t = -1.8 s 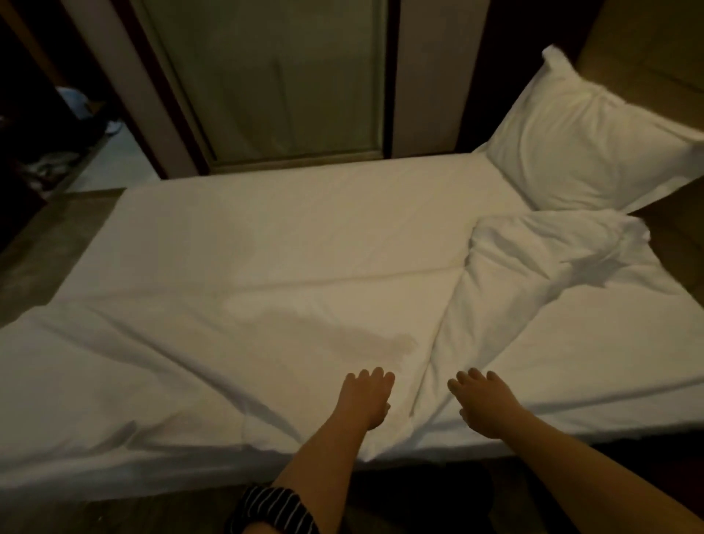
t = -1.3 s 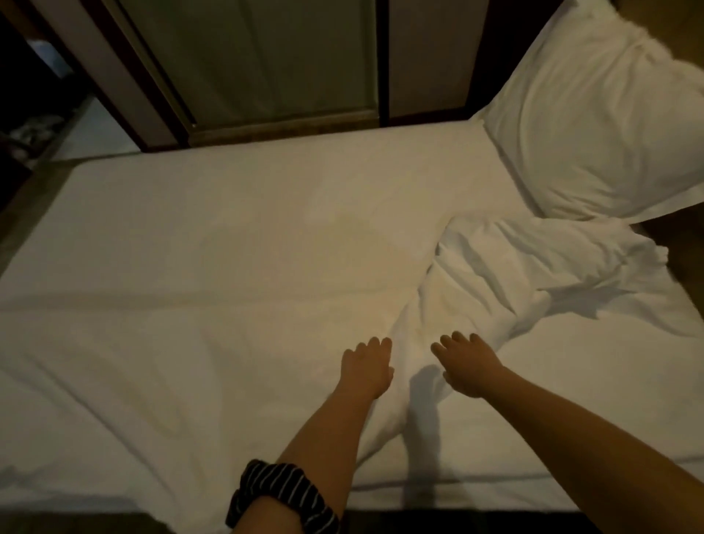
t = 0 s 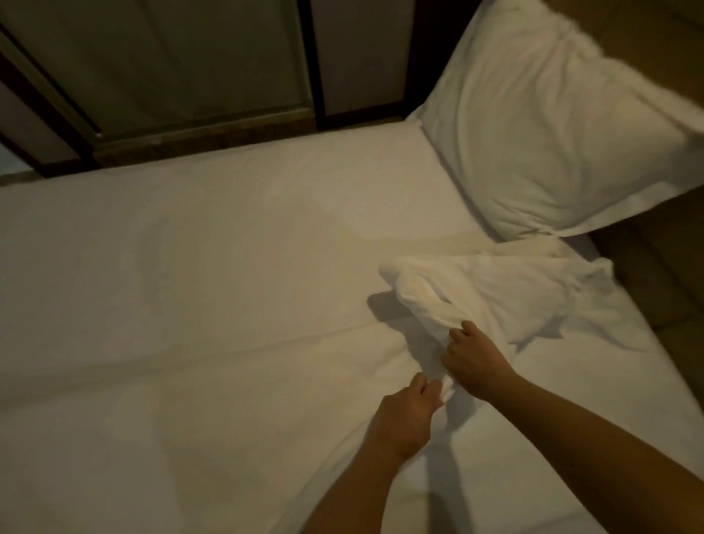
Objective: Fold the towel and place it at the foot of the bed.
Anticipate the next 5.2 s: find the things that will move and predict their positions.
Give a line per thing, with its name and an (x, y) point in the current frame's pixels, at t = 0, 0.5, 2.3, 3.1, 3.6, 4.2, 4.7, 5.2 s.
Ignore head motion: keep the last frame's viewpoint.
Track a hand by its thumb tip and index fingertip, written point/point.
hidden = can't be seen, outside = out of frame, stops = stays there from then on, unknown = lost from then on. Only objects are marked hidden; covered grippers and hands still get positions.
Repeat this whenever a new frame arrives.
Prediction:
large white towel: (341, 402) (357, 410) (376, 412) (478, 431) (468, 423) (483, 402) (457, 381) (459, 390)
left hand: (435, 396)/(433, 386) outside (641, 455)/(636, 448) (601, 351)/(631, 318) (585, 364)/(626, 329) (575, 268)/(577, 249) (563, 256)/(571, 242) (571, 292)/(578, 278)
right hand: (453, 364)/(457, 367) outside (614, 395)/(611, 368) outside (673, 498)/(687, 504) outside (670, 419)/(680, 415) (674, 418)/(676, 408)

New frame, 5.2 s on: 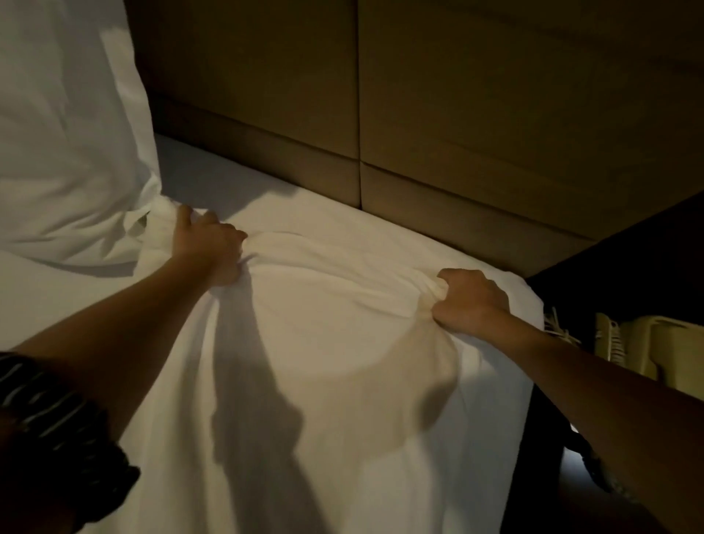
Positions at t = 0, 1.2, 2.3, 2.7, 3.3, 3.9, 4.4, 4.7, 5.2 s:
large white towel: (313, 402) (313, 405) (300, 438) (328, 436) (293, 457) outside outside outside outside
left hand: (243, 260)/(240, 231) (202, 220)/(172, 220) (457, 394)/(414, 325) (533, 416)/(476, 318) (489, 454)/(432, 378) outside outside outside outside
right hand: (436, 302)/(432, 283) (475, 290)/(482, 292) (500, 315)/(499, 306) (532, 276)/(547, 291) (467, 393)/(451, 366) outside/(365, 499) outside outside outside

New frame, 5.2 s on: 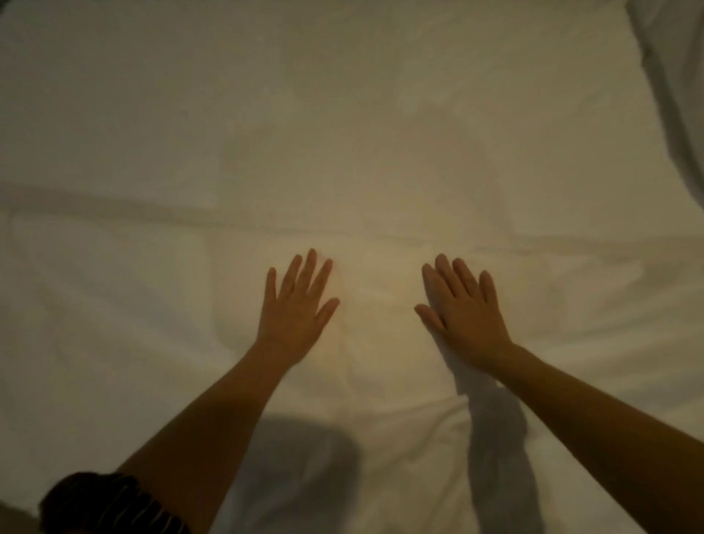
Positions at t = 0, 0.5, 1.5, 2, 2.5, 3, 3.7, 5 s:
large white towel: (363, 352) (351, 344) (210, 323) (91, 325) (60, 295) (76, 285) outside outside
left hand: (332, 295)/(322, 267) (306, 244)/(302, 254) (112, 241)/(111, 226) (61, 243)/(68, 235) (35, 201)/(38, 199) outside outside outside
right hand: (421, 301)/(427, 259) (411, 256)/(412, 262) (224, 266)/(235, 251) (125, 247)/(144, 241) (109, 203)/(122, 213) (121, 195)/(139, 201) outside outside

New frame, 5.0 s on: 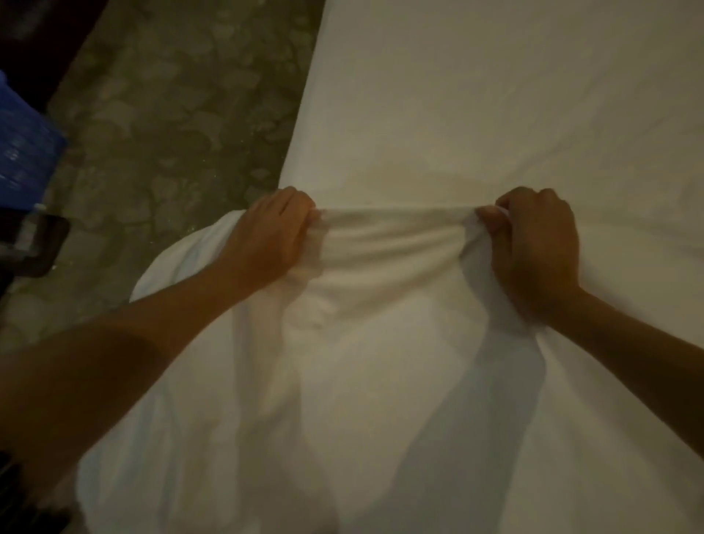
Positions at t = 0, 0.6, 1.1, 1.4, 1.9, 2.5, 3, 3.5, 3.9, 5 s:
large white towel: (412, 385) (423, 390) (282, 395) (305, 395) (343, 369) (334, 403) (306, 409) (201, 391) (191, 379) (143, 368)
left hand: (307, 204)/(300, 213) (244, 292)/(243, 254) (236, 324)/(236, 274) (244, 330)/(265, 264) (247, 335)/(298, 274) (233, 346)/(293, 279) (234, 346)/(281, 287) (144, 312)/(202, 306) (179, 285)/(187, 281) (158, 253)/(160, 252)
right hand: (488, 202)/(500, 215) (376, 352)/(393, 307) (297, 368)/(333, 332) (303, 367)/(335, 329) (306, 362)/(341, 332) (244, 398)/(295, 405) (164, 403)/(268, 414) (118, 373)/(181, 396) (156, 365)/(145, 367) (89, 448)/(96, 469)

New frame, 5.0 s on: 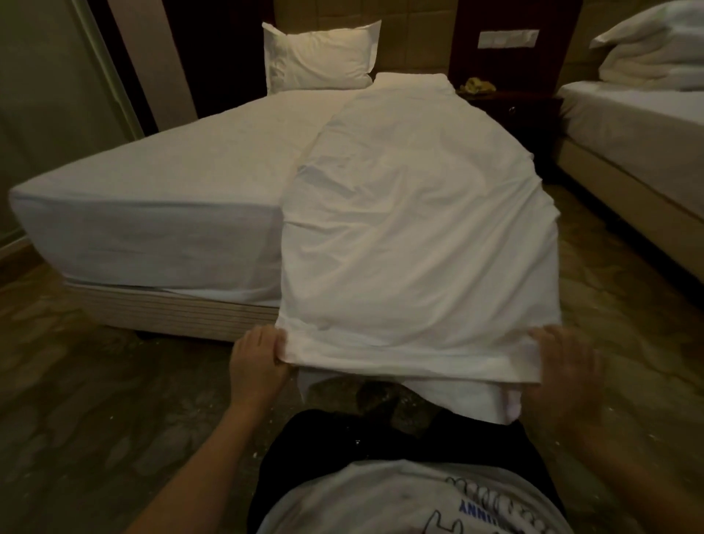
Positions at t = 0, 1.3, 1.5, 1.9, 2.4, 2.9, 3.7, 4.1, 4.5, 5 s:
large white towel: (418, 193) (419, 209) (421, 215) (424, 224) (420, 199) (416, 187) (416, 195) (406, 190) (409, 191) (403, 197)
left hand: (280, 351)/(279, 349) (272, 381)/(272, 384) (261, 398)/(258, 409) (265, 411)/(256, 423) (284, 299)/(272, 289) (385, 283)/(360, 246) (392, 245)/(365, 204) (386, 202)/(368, 175) (369, 201)/(351, 181) (368, 193)/(350, 175)
right hand: (526, 370)/(533, 332) (543, 415)/(540, 423) (568, 433)/(569, 446) (685, 434)/(693, 438) (573, 332)/(579, 326) (434, 285)/(452, 250) (492, 226)/(518, 197) (446, 196)/(460, 178) (460, 192)/(475, 182) (461, 195)/(476, 182)

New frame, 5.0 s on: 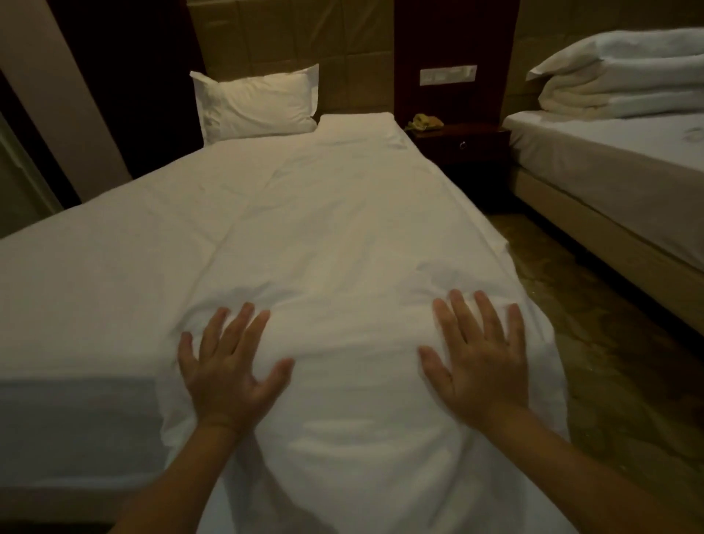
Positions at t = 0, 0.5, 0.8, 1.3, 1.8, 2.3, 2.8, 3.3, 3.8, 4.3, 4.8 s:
large white towel: (357, 270) (360, 265) (334, 239) (334, 239) (334, 239) (334, 239) (334, 239) (334, 239) (339, 252) (344, 254) (342, 274)
left hand: (287, 348)/(262, 312) (294, 355)/(264, 318) (300, 324)/(274, 278) outside outside outside/(515, 8) (475, 62)/(464, 75) (437, 138)/(417, 141) (429, 187)/(424, 198) (478, 197)/(456, 198) (503, 244)/(465, 232)
right hand: (424, 340)/(443, 306) (422, 347)/(439, 308) (462, 333)/(457, 280) unknown

